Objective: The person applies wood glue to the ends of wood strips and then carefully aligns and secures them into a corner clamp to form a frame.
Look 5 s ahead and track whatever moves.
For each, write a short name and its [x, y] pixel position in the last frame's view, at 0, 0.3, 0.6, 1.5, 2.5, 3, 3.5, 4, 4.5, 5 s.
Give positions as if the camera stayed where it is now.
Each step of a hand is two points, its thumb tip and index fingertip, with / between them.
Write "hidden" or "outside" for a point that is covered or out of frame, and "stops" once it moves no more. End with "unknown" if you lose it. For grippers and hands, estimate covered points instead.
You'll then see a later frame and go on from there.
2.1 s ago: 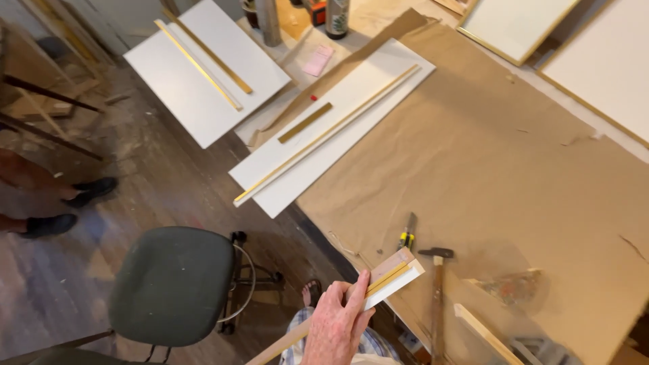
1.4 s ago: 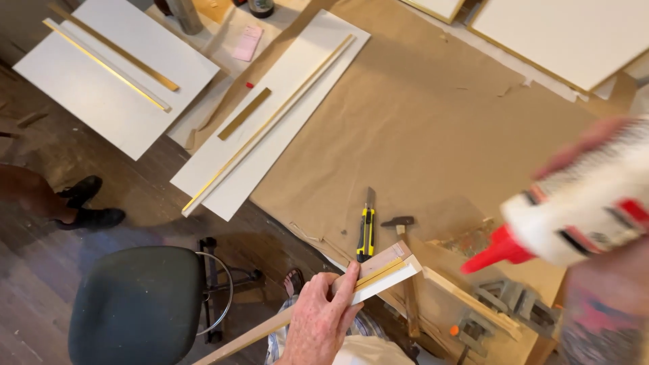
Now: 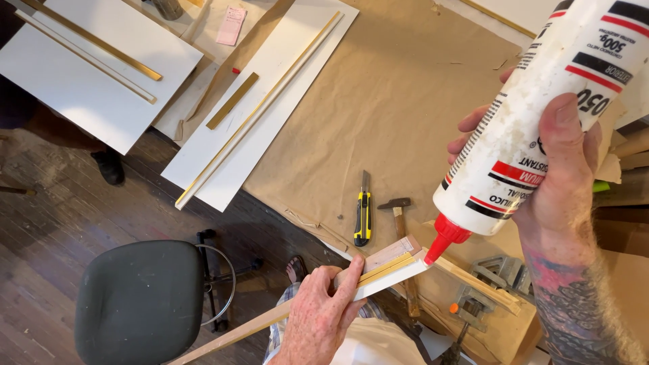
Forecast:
white glue bottle with red nozzle: [531, 120] [522, 113] [498, 99] [342, 121] [326, 129] stops
long gold-edged wood strip: [330, 294] [329, 296] [327, 300] [288, 303] [344, 304] [347, 309] [349, 312] [348, 314] [347, 316] [342, 313]
left hand: [358, 297]/[358, 260] [358, 299]/[357, 261] [357, 303]/[352, 264] [313, 306]/[296, 272] [366, 317]/[368, 275] [370, 322]/[372, 281] [372, 324]/[371, 282] [373, 327]/[369, 285] [372, 329]/[370, 287] [367, 327]/[364, 284]
right hand: [560, 104]/[502, 83] [546, 98]/[493, 80] [510, 77]/[467, 68] [336, 134]/[334, 139] [503, 294]/[431, 254] [542, 335]/[446, 295] [544, 333]/[447, 287] [539, 337]/[437, 281] [526, 306]/[433, 269] [577, 341]/[445, 299]

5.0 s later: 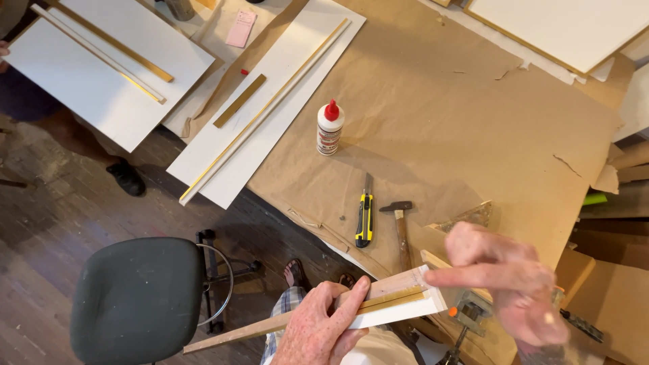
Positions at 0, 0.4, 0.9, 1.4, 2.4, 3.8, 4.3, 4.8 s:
long gold-edged wood strip: [340, 308] [334, 306] [326, 298] [325, 297] [329, 298] [338, 303] stops
left hand: [364, 323]/[363, 279] [358, 320]/[356, 275] [358, 308]/[353, 269] [358, 304]/[352, 266] [357, 308]/[351, 268] [363, 315]/[357, 272] [365, 318]/[360, 276] [335, 324]/[334, 277]
right hand: [568, 325]/[442, 289] [571, 349]/[445, 305] [458, 354]/[417, 281] outside/[417, 262] [514, 345]/[423, 257] [555, 319]/[457, 265] [552, 309]/[439, 276] [598, 322]/[530, 331]

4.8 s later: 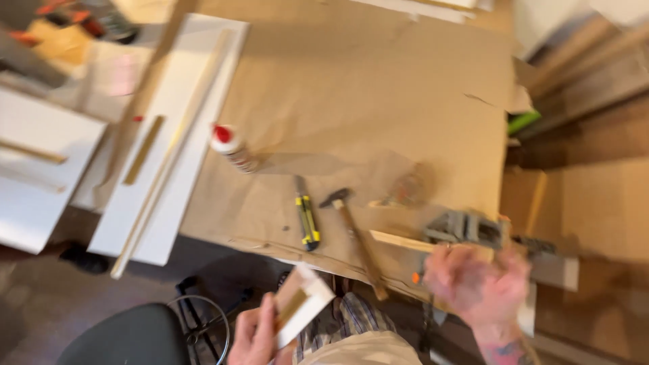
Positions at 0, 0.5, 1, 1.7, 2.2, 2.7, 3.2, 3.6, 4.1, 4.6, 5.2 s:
long gold-edged wood strip: [284, 319] [297, 327] outside outside [289, 273] [394, 237] [532, 192] [508, 154] [492, 145] [488, 141] [479, 143]
short mitred wood strips: [416, 243] [416, 243] [416, 243] [416, 243] [416, 243] [416, 243] [440, 243] [423, 244] [427, 248] stops
left hand: [289, 339]/[270, 295] [294, 354]/[283, 300] outside/[298, 344] outside outside outside [424, 237]/[428, 234] [400, 232]/[409, 229] [407, 238]/[413, 236] [394, 251]/[412, 238] [391, 246]/[417, 239]
right hand: [503, 250]/[447, 283] [364, 330]/[359, 310] [382, 293]/[374, 279] outside/[390, 316] outside/[350, 324] [434, 342]/[430, 281] [515, 225]/[538, 200] [497, 176]/[516, 158] [482, 165]/[501, 148] [480, 155]/[498, 136] [470, 162]/[488, 142]

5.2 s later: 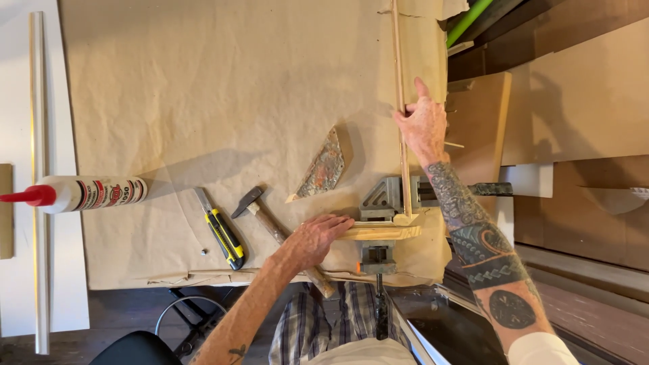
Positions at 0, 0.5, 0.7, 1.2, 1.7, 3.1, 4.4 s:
long gold-edged wood strip: [400, 86] [401, 86] [412, 101] stops
rusty triangular metal plate: [323, 167] [323, 167] [323, 167] [323, 167] [358, 174] [384, 195] [380, 205]
left hand: [325, 240]/[351, 224] [324, 243]/[352, 221] [333, 246]/[347, 224] [310, 216]/[302, 193] [347, 192]/[345, 167] [373, 209]/[373, 185] [328, 244]/[334, 227]
right hand: [394, 114]/[412, 80] [390, 116]/[412, 82] [397, 120]/[422, 86] [427, 241]/[441, 214] [443, 247]/[460, 224] [421, 166]/[426, 136] [396, 214]/[373, 179]

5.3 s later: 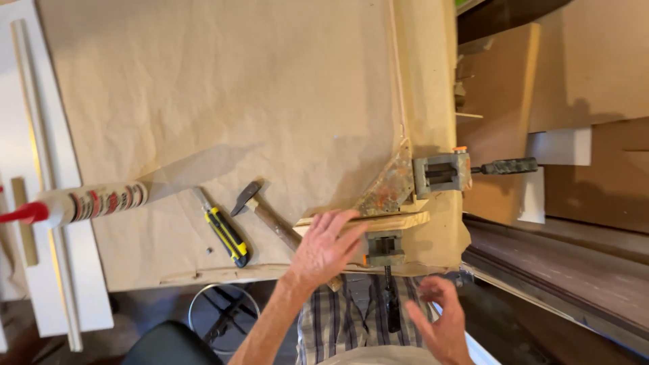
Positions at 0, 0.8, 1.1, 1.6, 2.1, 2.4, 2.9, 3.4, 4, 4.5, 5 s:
left hand: [357, 238]/[367, 222] [380, 231]/[392, 225] [379, 230]/[392, 225] [383, 232]/[394, 225] [380, 232]/[392, 226] [370, 232]/[391, 226] [374, 231]/[392, 226] [379, 232]/[394, 225] [373, 230]/[392, 226] stops
right hand: [408, 302]/[422, 280] [381, 311]/[396, 300] [391, 309]/[391, 301] [386, 313]/[389, 308] [378, 317]/[394, 299] [396, 311]/[373, 305] [398, 309]/[373, 307] [399, 312]/[380, 310] [397, 312]/[376, 311] [401, 311]/[375, 308] [404, 308]/[379, 306]

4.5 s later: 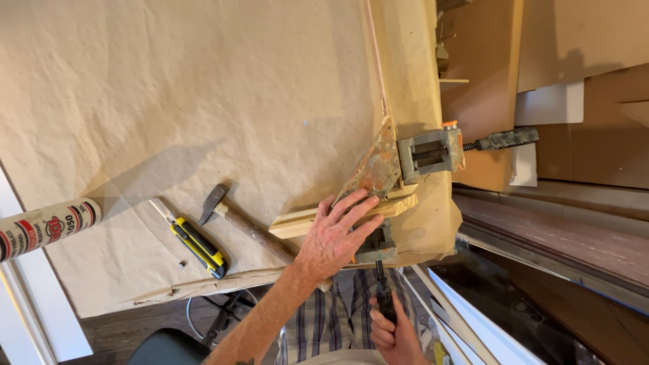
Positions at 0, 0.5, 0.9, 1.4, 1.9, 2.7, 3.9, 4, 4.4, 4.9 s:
left hand: [355, 225]/[378, 219] [356, 228]/[379, 219] [344, 212]/[352, 199] [296, 217]/[300, 212] [295, 214]/[303, 211] [297, 214]/[309, 211] [301, 212]/[315, 209] [302, 213]/[314, 209] [301, 212]/[310, 209] [333, 232]/[358, 208]
right hand: [397, 299]/[370, 299] [400, 298]/[374, 298] [402, 293]/[396, 286] [367, 213]/[373, 192] [416, 276]/[405, 281] [375, 306]/[385, 288] [382, 302]/[391, 284] [385, 300]/[392, 284] [393, 293]/[378, 292] [384, 296]/[387, 279]

